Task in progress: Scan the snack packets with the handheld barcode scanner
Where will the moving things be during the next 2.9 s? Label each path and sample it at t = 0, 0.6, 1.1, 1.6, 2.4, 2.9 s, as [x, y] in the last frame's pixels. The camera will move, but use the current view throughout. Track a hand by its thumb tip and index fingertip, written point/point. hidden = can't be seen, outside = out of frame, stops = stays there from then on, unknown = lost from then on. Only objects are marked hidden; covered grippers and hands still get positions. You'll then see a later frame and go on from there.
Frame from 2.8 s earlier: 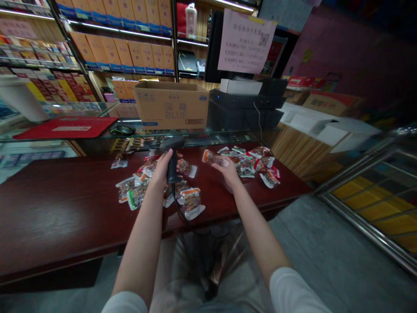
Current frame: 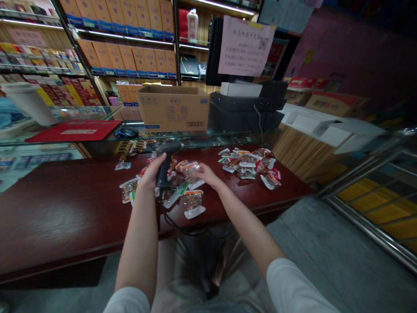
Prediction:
black handheld barcode scanner: [165, 164] [197, 164] [206, 164] [189, 161] [164, 165] [169, 164]
orange-trimmed clear snack packet: [190, 170] [227, 157] [226, 160] [227, 156] hidden hidden
orange-trimmed clear snack packet: hidden hidden hidden hidden [179, 179] [194, 163]
left hand: [168, 151]/[176, 159] [209, 153]/[208, 162] [216, 159]/[211, 168] [199, 152]/[199, 161] [171, 150]/[176, 155] [174, 150]/[179, 157]
right hand: [189, 174]/[196, 171] [224, 157]/[225, 154] [217, 164]/[218, 157] [223, 160]/[225, 154] [185, 180]/[188, 174] [193, 170]/[199, 167]

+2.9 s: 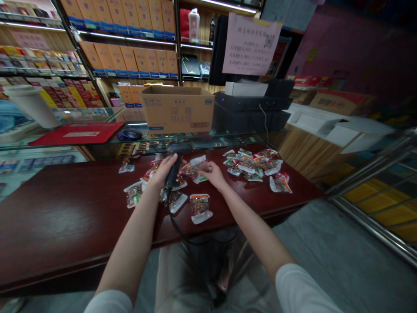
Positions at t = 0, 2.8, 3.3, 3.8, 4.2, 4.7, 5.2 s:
black handheld barcode scanner: [174, 168] hidden [170, 168] [171, 166] [195, 164] [212, 170] [203, 167]
orange-trimmed clear snack packet: [200, 208] [199, 205] [204, 185] [210, 182] [228, 167] [235, 163] [240, 161]
right hand: [198, 172]/[205, 170] [198, 217]/[195, 200] [203, 193]/[201, 181] [209, 187]/[215, 174] [222, 173]/[230, 163] [227, 172]/[232, 168] [235, 166]/[244, 157]

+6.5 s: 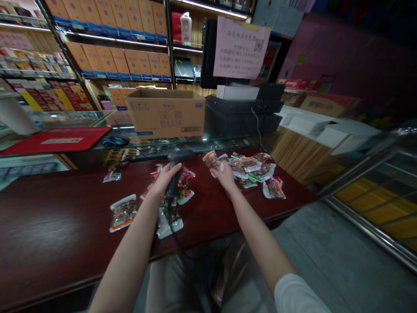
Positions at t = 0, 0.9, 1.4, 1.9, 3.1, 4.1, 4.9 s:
black handheld barcode scanner: [175, 169] [186, 173] [151, 183] [155, 183] [203, 192] [190, 183] [170, 184]
orange-trimmed clear snack packet: [213, 161] [223, 158] [238, 163] hidden hidden hidden hidden
red snack packet: hidden hidden [174, 180] [179, 176] [242, 171] [231, 177] [245, 216]
left hand: [184, 163]/[184, 170] [194, 167]/[195, 175] [158, 177]/[163, 182] [160, 177]/[167, 183] [215, 192]/[210, 197] [197, 178]/[200, 185] [175, 180]/[183, 185]
right hand: [210, 169]/[217, 168] [221, 165]/[226, 154] [230, 162]/[236, 155] [185, 179]/[194, 172] [234, 171]/[237, 163] [233, 175]/[235, 170] [211, 183]/[210, 177]

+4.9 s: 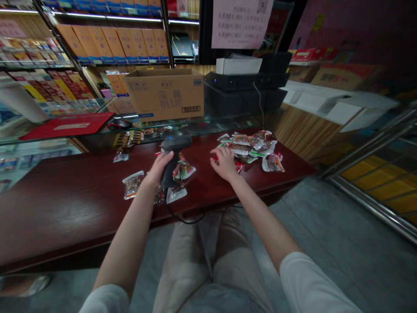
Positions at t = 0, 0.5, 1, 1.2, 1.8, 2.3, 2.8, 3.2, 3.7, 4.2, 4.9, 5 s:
black handheld barcode scanner: [171, 156] [166, 166] [168, 167] [169, 167] [176, 172] [176, 170] [164, 162] [157, 151] [152, 158] [160, 156] [175, 163] [175, 163]
small green-trimmed snack packet: [186, 172] [196, 161] [208, 159] [207, 164] [206, 162] [206, 160] [245, 145] hidden hidden hidden hidden hidden
orange-trimmed clear snack packet: hidden hidden hidden hidden hidden hidden hidden [169, 165] [182, 166] [205, 153] [203, 156] [203, 156]
left hand: [175, 151]/[184, 158] [168, 160]/[177, 167] [172, 162]/[179, 170] [172, 162]/[179, 169] [179, 168]/[186, 175] [178, 165]/[187, 173] [162, 155]/[175, 163] [156, 143]/[169, 151] [150, 147]/[165, 154] [160, 150]/[171, 157] [176, 157]/[185, 163] [177, 157]/[185, 164]
right hand: [211, 159]/[210, 154] [195, 166]/[200, 160] [208, 164]/[211, 157] [211, 162]/[211, 161] [213, 161]/[208, 163] [215, 159]/[209, 158] [245, 146]/[241, 142] [186, 159]/[189, 153] [180, 165]/[187, 162] [207, 155]/[212, 150] [200, 161]/[204, 151] [200, 161]/[204, 151]

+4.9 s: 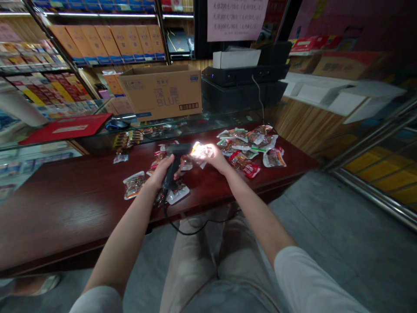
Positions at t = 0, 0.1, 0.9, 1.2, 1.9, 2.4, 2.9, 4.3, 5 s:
black handheld barcode scanner: [174, 162] [174, 162] [156, 156] [155, 156] [159, 155] [166, 162] [169, 164] [171, 165] [158, 157]
orange-trimmed clear snack packet: [203, 153] [202, 154] [235, 137] [228, 140] [233, 139] stops
orange-trimmed clear snack packet: [186, 163] [186, 163] [186, 163] [186, 163] [184, 167] [192, 154] [193, 157] [192, 158] [220, 151]
left hand: [175, 155]/[185, 162] [175, 155]/[185, 162] [149, 143]/[168, 153] [149, 144]/[167, 150] [153, 149]/[167, 152] [165, 151]/[178, 161] [170, 154]/[179, 163] [173, 155]/[181, 161] [154, 147]/[167, 152]
right hand: [200, 159]/[203, 148] [199, 158]/[204, 148] [237, 139]/[238, 137] [220, 142]/[218, 136] [190, 159]/[188, 160] [198, 149]/[200, 148] [201, 151]/[200, 150] [200, 150]/[199, 149] [231, 137]/[232, 135]

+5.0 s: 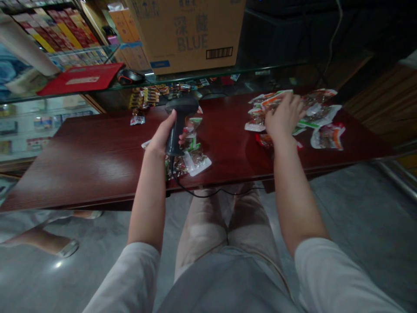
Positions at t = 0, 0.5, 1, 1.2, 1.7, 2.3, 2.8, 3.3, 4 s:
black handheld barcode scanner: [179, 120] [179, 121] [191, 134] [194, 138] [196, 137] [191, 129] [174, 97] [170, 100] [194, 116]
orange-trimmed clear snack packet: [257, 120] [242, 123] [242, 123] [242, 123] [242, 123] [242, 123] [242, 123] [242, 123] hidden
green-trimmed clear snack packet: [197, 160] [198, 159] [222, 142] [229, 137] [234, 138] [248, 115] [269, 104] [263, 111] hidden
green-trimmed clear snack packet: hidden hidden hidden hidden hidden hidden [191, 123] [192, 124] [231, 119]
left hand: [175, 107]/[189, 116] [175, 109]/[187, 116] [197, 123]/[203, 136] [201, 128]/[205, 138] [202, 130]/[206, 139] [195, 118]/[203, 130] [166, 88]/[184, 91] [157, 92]/[183, 95] [192, 102]/[205, 109]
right hand: [274, 102]/[276, 99] [197, 159]/[198, 145] [219, 144]/[221, 132] [225, 137]/[227, 126] [232, 133]/[230, 134] [247, 113]/[253, 101] [269, 106]/[272, 97] [196, 122]/[199, 120] [235, 108]/[241, 111]

